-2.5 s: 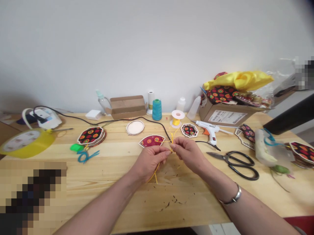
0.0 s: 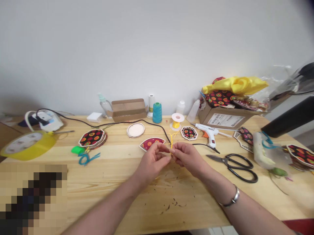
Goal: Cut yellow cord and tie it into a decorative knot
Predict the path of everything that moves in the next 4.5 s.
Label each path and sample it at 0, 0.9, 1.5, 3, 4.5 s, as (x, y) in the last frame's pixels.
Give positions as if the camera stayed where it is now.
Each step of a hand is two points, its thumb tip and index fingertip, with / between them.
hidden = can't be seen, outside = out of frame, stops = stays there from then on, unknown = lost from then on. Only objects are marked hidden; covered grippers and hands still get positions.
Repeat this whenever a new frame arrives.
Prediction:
left hand: (171, 157)/(167, 151) (171, 155)/(173, 156) (168, 151)/(168, 154) (168, 151)/(170, 153) (170, 154)/(170, 158)
right hand: (169, 149)/(173, 155) (168, 151)/(173, 157) (172, 148)/(169, 150) (169, 147)/(168, 151) (170, 147)/(175, 155)

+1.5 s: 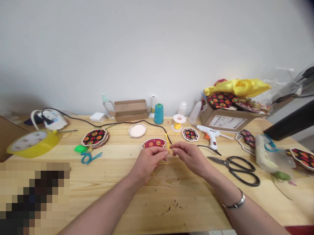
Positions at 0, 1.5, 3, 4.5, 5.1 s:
yellow knotted cord: (168, 149) (170, 150) (172, 151) (175, 149) (175, 150)
left hand: (169, 152)/(169, 154) (170, 151)/(171, 153) (171, 154)/(172, 159) (173, 157)/(172, 160) (173, 159)/(175, 164)
right hand: (174, 149)/(170, 151) (170, 147)/(169, 151) (172, 148)/(176, 156) (175, 148)/(178, 154) (173, 149)/(175, 153)

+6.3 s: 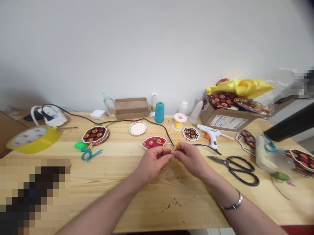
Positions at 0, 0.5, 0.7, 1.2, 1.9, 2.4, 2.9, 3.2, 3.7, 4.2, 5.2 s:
yellow knotted cord: (174, 149) (174, 151) (174, 152) (172, 152) (167, 150) (166, 150) (170, 150) (173, 150) stops
left hand: (174, 155)/(175, 155) (172, 153)/(173, 157) (174, 156)/(173, 160) (172, 156)/(173, 158) (168, 148)/(169, 151) (167, 147)/(166, 150) (170, 150)/(171, 151) (172, 153)/(172, 155) (173, 155)/(174, 157) (173, 153)/(173, 157) (172, 152)/(171, 157)
right hand: (173, 152)/(174, 156) (171, 152)/(175, 155) (172, 154)/(177, 156) (171, 153)/(174, 155) (170, 155)/(169, 160) (169, 167)/(169, 172) (172, 148)/(169, 148) (171, 147)/(175, 153) (171, 148)/(177, 154) (173, 147)/(178, 153) (172, 152)/(174, 154)

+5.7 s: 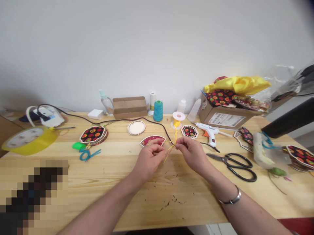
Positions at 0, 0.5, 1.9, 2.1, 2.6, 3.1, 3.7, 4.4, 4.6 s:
yellow knotted cord: (173, 146) (174, 147) (172, 150) (172, 150) (172, 150) (172, 149) (166, 148) (165, 147) (169, 148)
left hand: (169, 150)/(169, 154) (173, 160)/(174, 163) (172, 155)/(173, 157) (173, 155)/(172, 157) (173, 155)/(173, 156) (172, 154)/(173, 156) (166, 145)/(167, 150) (166, 144)/(165, 147) (169, 148)/(169, 149)
right hand: (176, 144)/(177, 148) (173, 146)/(176, 148) (171, 151)/(174, 154) (172, 152)/(174, 155) (172, 153)/(175, 155) (172, 152)/(174, 155) (171, 150)/(172, 156) (173, 150)/(171, 156) (171, 145)/(170, 148)

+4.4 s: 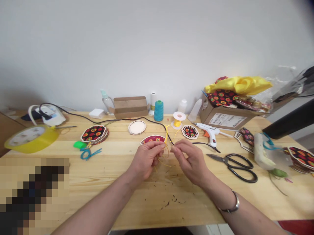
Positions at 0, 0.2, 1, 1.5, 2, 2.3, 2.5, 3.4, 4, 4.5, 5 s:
yellow knotted cord: (166, 146) (169, 148) (173, 149) (172, 148) (173, 147) (173, 146) (174, 147) (174, 145) (173, 148) stops
left hand: (166, 144)/(166, 146) (170, 147)/(170, 149) (173, 151)/(173, 154) (171, 152)/(172, 155) (169, 148)/(170, 150) (170, 151)/(169, 156) (174, 158)/(172, 162) (165, 146)/(157, 133) (172, 153)/(174, 152) (173, 154)/(174, 155) (171, 152)/(172, 155)
right hand: (173, 150)/(172, 156) (171, 145)/(170, 147) (170, 147)/(176, 151) (170, 150)/(174, 152) (173, 147)/(176, 153) (175, 146)/(175, 150) (175, 147)/(176, 152) (172, 148)/(176, 154) (171, 149)/(174, 154) stops

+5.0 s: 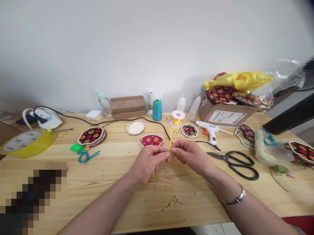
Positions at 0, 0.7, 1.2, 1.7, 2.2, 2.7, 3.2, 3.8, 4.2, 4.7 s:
yellow knotted cord: (170, 149) (165, 146) (163, 147) (171, 149) stops
left hand: (170, 153)/(171, 155) (165, 145)/(165, 147) (164, 145)/(164, 146) (171, 152)/(172, 152) (171, 151)/(173, 153) (171, 152)/(172, 154) (171, 152)/(172, 155) (171, 154)/(171, 158) (174, 159)/(172, 165) (174, 156)/(171, 148)
right hand: (170, 149)/(172, 153) (169, 157)/(169, 161) (168, 164)/(167, 167) (169, 147)/(172, 152) (171, 147)/(176, 151) (170, 145)/(174, 152) (171, 150)/(174, 155) (176, 146)/(176, 151) (171, 146)/(174, 151) (171, 149)/(174, 153)

